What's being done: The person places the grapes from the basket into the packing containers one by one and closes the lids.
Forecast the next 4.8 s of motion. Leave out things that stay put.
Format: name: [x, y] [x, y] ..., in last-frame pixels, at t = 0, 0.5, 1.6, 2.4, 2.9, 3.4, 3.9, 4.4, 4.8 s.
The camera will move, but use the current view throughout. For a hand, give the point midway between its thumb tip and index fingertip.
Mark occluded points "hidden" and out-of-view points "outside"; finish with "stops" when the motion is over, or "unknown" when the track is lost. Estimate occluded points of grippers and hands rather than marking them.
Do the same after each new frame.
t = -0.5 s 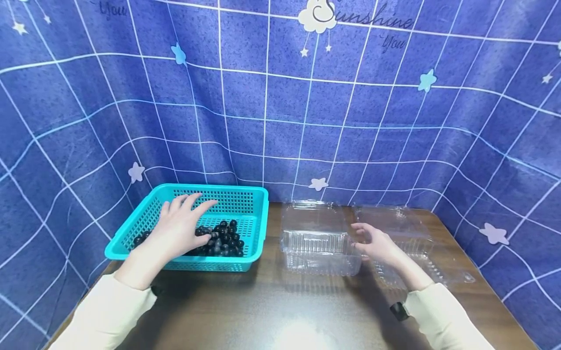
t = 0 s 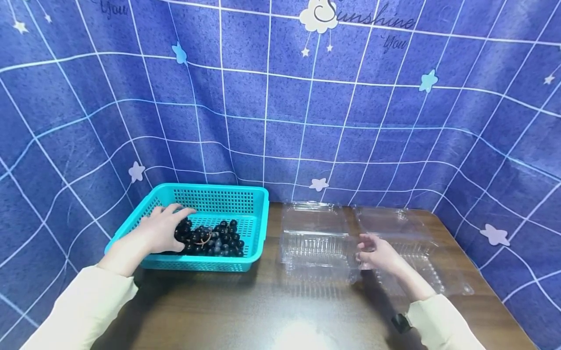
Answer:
large bunch of black grapes: [174, 240] [174, 240] [176, 242] [179, 237] [182, 230] [187, 222] [195, 216] [203, 210] [212, 203]
left hand: [185, 227] [182, 233] [184, 235] [186, 227] [188, 219] [194, 212] [201, 207] [209, 198] [219, 190]
right hand: [352, 246] [351, 252] [345, 260] stops

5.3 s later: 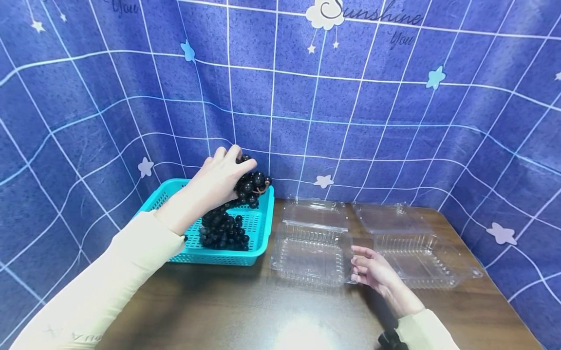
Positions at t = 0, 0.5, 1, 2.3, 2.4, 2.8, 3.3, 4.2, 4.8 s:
large bunch of black grapes: [237, 193] [258, 191] [282, 186] [313, 211] [314, 213] [314, 221] [318, 230] [319, 251] [317, 249]
left hand: [239, 180] [259, 172] [284, 167] [317, 191] [317, 193] [316, 201] [321, 210] [330, 237] [325, 234]

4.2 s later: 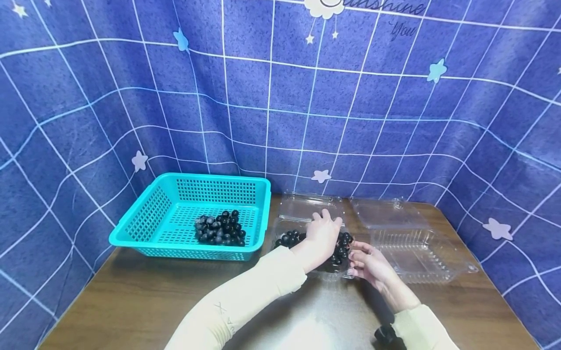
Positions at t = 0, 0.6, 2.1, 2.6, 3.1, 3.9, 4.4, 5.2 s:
left hand: [327, 233] [322, 230] [320, 216] [311, 218] [295, 235] [271, 251] [258, 267] [263, 266]

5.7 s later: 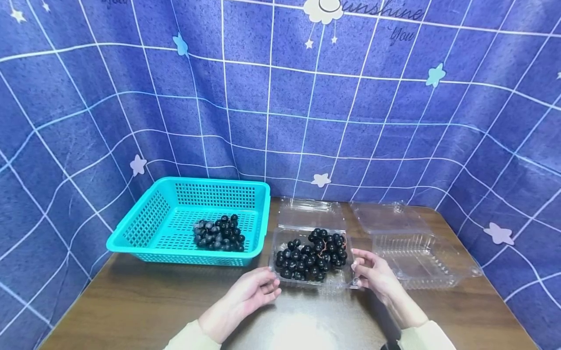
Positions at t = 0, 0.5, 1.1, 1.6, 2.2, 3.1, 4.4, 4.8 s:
right hand: [347, 261] [346, 259] [346, 259] [348, 255] [347, 240] [345, 205] [338, 205] [335, 209]

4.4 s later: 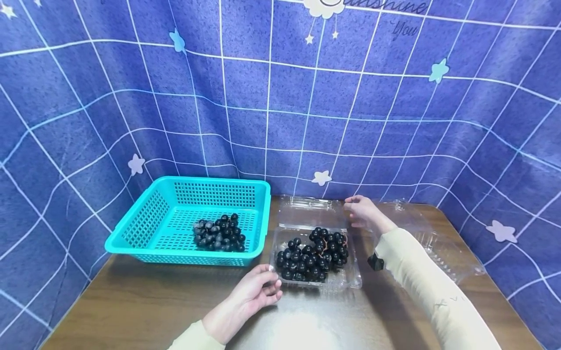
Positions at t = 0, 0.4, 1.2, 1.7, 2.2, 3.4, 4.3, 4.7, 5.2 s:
right hand: [339, 204] [336, 207] [334, 218] [335, 217] [338, 212] [344, 196] [346, 182] [344, 180] [346, 185]

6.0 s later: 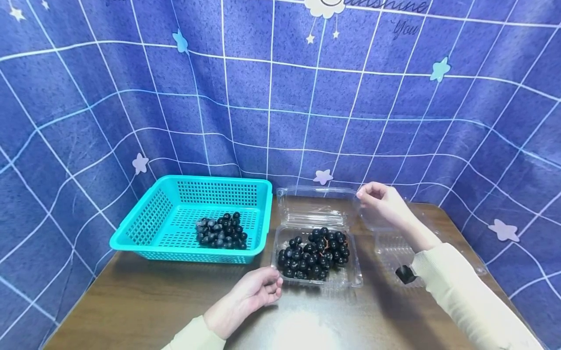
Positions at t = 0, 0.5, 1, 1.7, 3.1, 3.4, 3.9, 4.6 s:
clear plastic clamshell container: [316, 239] [316, 243] [316, 247] [317, 250] stops
right hand: [352, 196] [355, 207] [358, 222] [358, 241] [354, 271] [353, 275] [351, 280] [350, 285]

